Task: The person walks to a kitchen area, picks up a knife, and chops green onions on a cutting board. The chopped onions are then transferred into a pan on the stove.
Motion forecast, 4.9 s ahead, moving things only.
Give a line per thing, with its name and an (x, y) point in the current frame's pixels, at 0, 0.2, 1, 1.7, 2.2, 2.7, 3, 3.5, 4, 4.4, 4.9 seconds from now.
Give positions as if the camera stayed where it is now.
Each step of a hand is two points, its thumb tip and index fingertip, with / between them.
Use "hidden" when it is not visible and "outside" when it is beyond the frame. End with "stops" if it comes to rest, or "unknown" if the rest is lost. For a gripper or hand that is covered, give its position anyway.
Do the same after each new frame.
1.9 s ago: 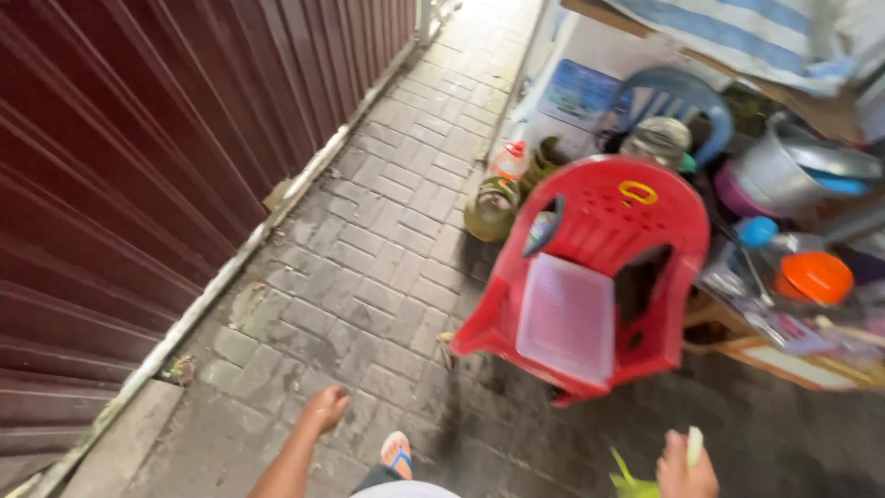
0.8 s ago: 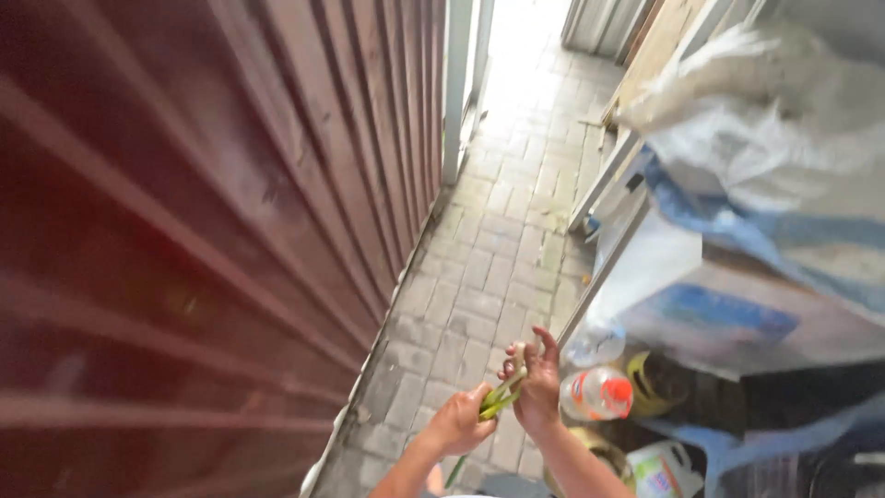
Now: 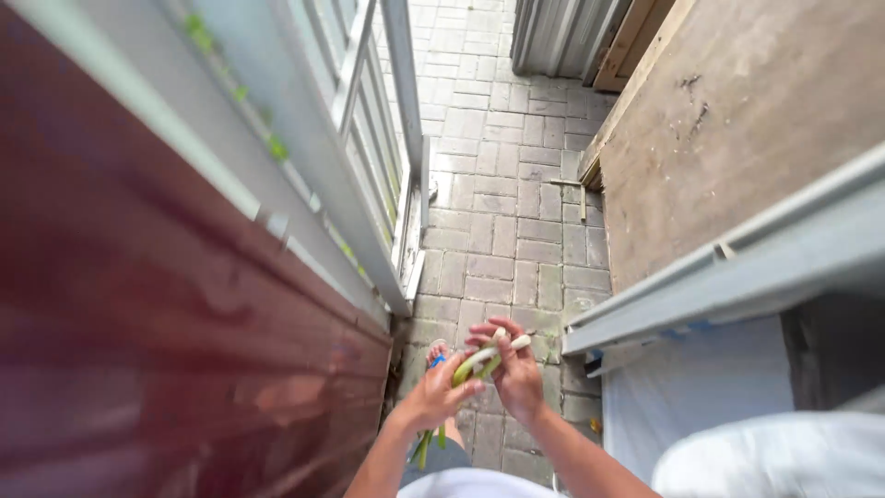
bunch of green onions: (478, 364) (489, 212) outside outside outside outside outside outside outside outside outside
left hand: (484, 380)/(482, 363) (494, 213)/(484, 224) outside outside outside outside outside outside outside outside outside
right hand: (505, 336)/(491, 320) (528, 195)/(513, 182) outside outside outside outside outside outside outside outside outside

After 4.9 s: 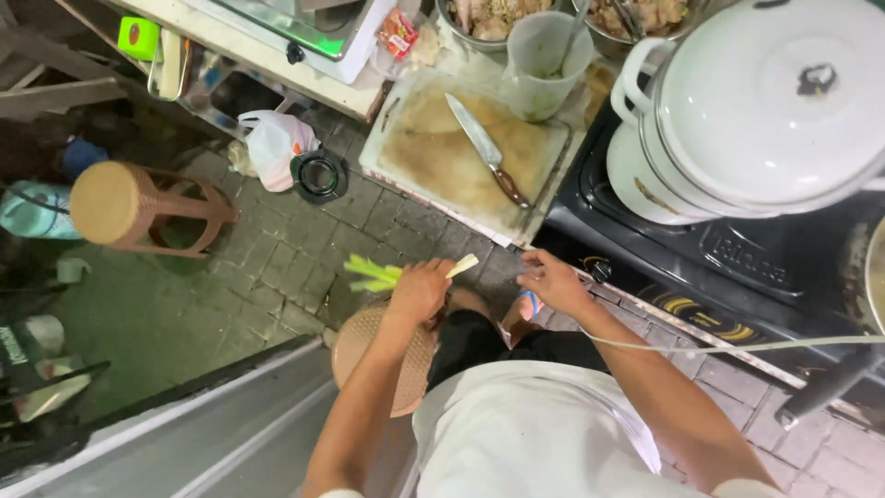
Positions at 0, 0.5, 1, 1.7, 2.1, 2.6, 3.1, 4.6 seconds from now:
bunch of green onions: (408, 275) (330, 201) (270, 270) (258, 265) (266, 291) (263, 270) (275, 291) (297, 270)
kitchen knife with brown handle: (485, 148) (483, 145) (476, 182) (369, 180) (449, 179) (361, 181) (353, 131) (438, 175)
left hand: (450, 281)/(447, 271) (368, 180)/(371, 163) (274, 245)/(269, 246) (256, 242)/(255, 244) (269, 266)/(267, 265) (261, 244)/(258, 246) (272, 266)/(271, 269) (296, 248)/(290, 249)
right hand: (517, 281)/(522, 258) (485, 186)/(501, 159) (464, 205)/(473, 190) (375, 191)/(373, 171) (438, 202)/(444, 185) (366, 189)/(361, 170) (364, 133)/(348, 128) (444, 176)/(445, 167)

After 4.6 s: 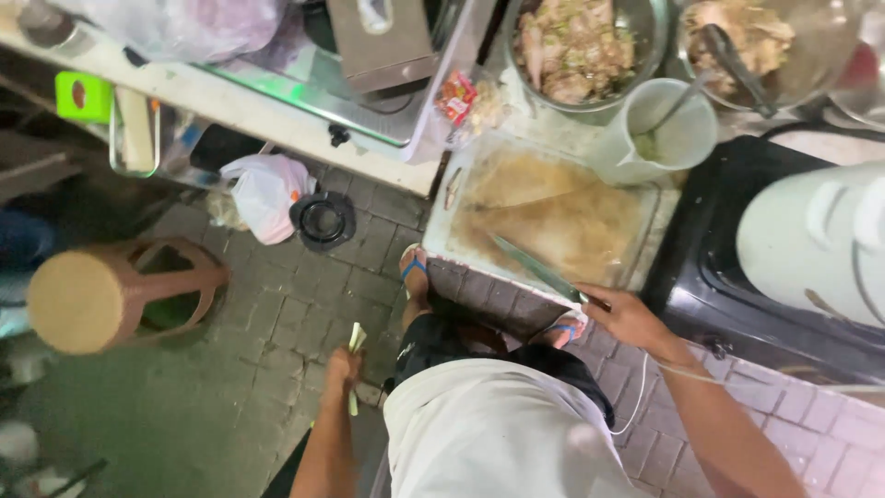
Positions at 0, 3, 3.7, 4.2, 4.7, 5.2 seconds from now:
bunch of green onions: (354, 362) (508, 237) stops
kitchen knife with brown handle: (542, 273) (603, 280) (588, 292) (579, 294) stops
left hand: (363, 353)/(351, 352) (514, 344)/(525, 328) (539, 319)/(537, 310) (541, 281)/(548, 275) (546, 285)/(548, 278) (550, 280)/(550, 273)
right hand: (585, 302)/(575, 283) (602, 322)/(610, 302) (576, 334)/(593, 312) (567, 336)/(583, 314) stops

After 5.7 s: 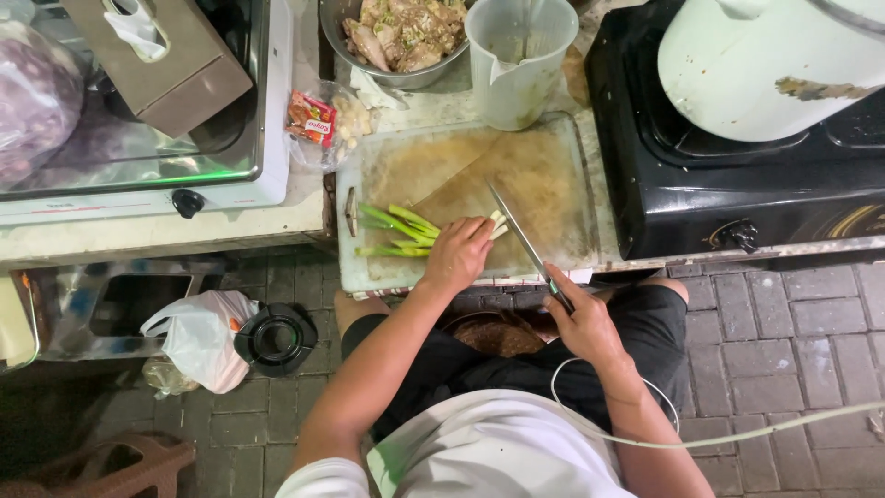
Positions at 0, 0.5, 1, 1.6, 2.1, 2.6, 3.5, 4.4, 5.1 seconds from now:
kitchen knife with brown handle: (526, 242) (513, 242) (498, 218) (495, 211) (488, 204) (495, 211) (492, 212) (484, 203) (486, 208)
left hand: (492, 244)/(494, 225) (497, 253)/(501, 243) stops
right hand: (545, 300)/(543, 262) (542, 310)/(536, 274) (529, 272)/(521, 245) (522, 269)/(536, 267) (515, 263)/(525, 262) (522, 268)/(537, 271) (517, 270)/(530, 270) stops

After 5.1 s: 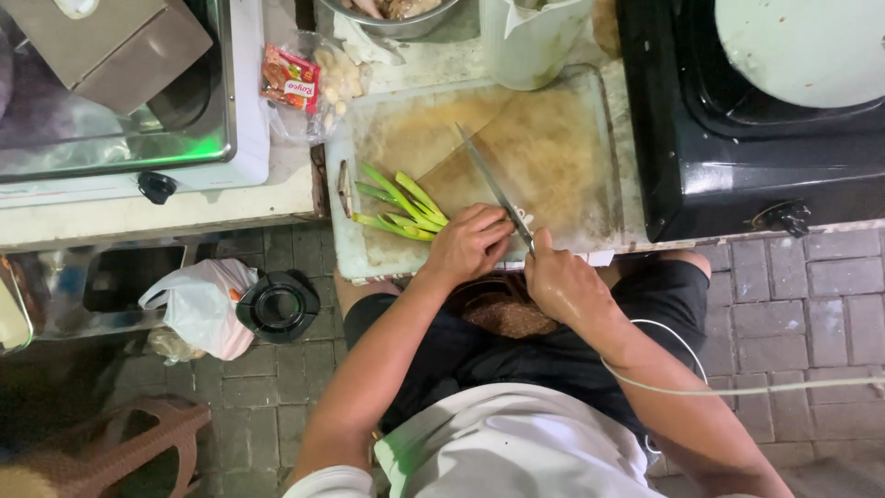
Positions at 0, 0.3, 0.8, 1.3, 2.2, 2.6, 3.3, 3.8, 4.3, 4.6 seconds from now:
kitchen knife with brown handle: (498, 191) (490, 180) (490, 187) (494, 192) (493, 183) (495, 189) (481, 187) (468, 176) (473, 182) (466, 173)
left hand: (511, 234)/(515, 230) (509, 242)/(513, 236) (512, 235)/(515, 231) (508, 239)/(509, 233) (508, 240)/(512, 231) (509, 237)/(513, 235) (498, 242)/(494, 234) (496, 240)/(491, 235) stops
right hand: (530, 259)/(543, 258) (523, 244)/(532, 239) (523, 255)/(533, 250) (532, 260)/(541, 255) (532, 256)/(531, 238) (537, 254)/(536, 251) (519, 252)/(531, 244) (509, 241)/(518, 236) (517, 248)/(522, 245) (504, 234)/(514, 226)

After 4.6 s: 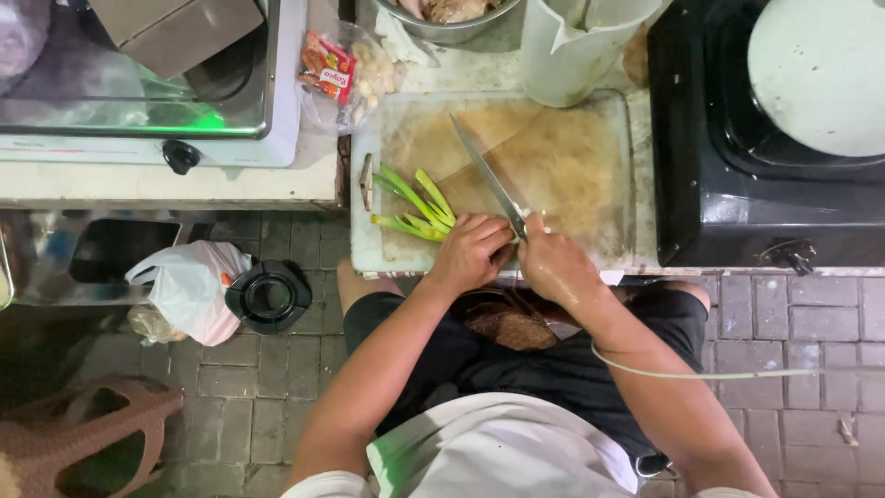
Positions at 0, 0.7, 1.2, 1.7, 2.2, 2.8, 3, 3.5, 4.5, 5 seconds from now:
right hand: (522, 243)/(532, 237) (528, 239)/(536, 233) (530, 242)/(534, 239) (544, 262)/(543, 252) (535, 249)/(537, 244) (524, 240)/(531, 233) (531, 257)/(544, 246) (524, 235)/(530, 230) (532, 254)/(544, 244) (532, 244)/(534, 237)

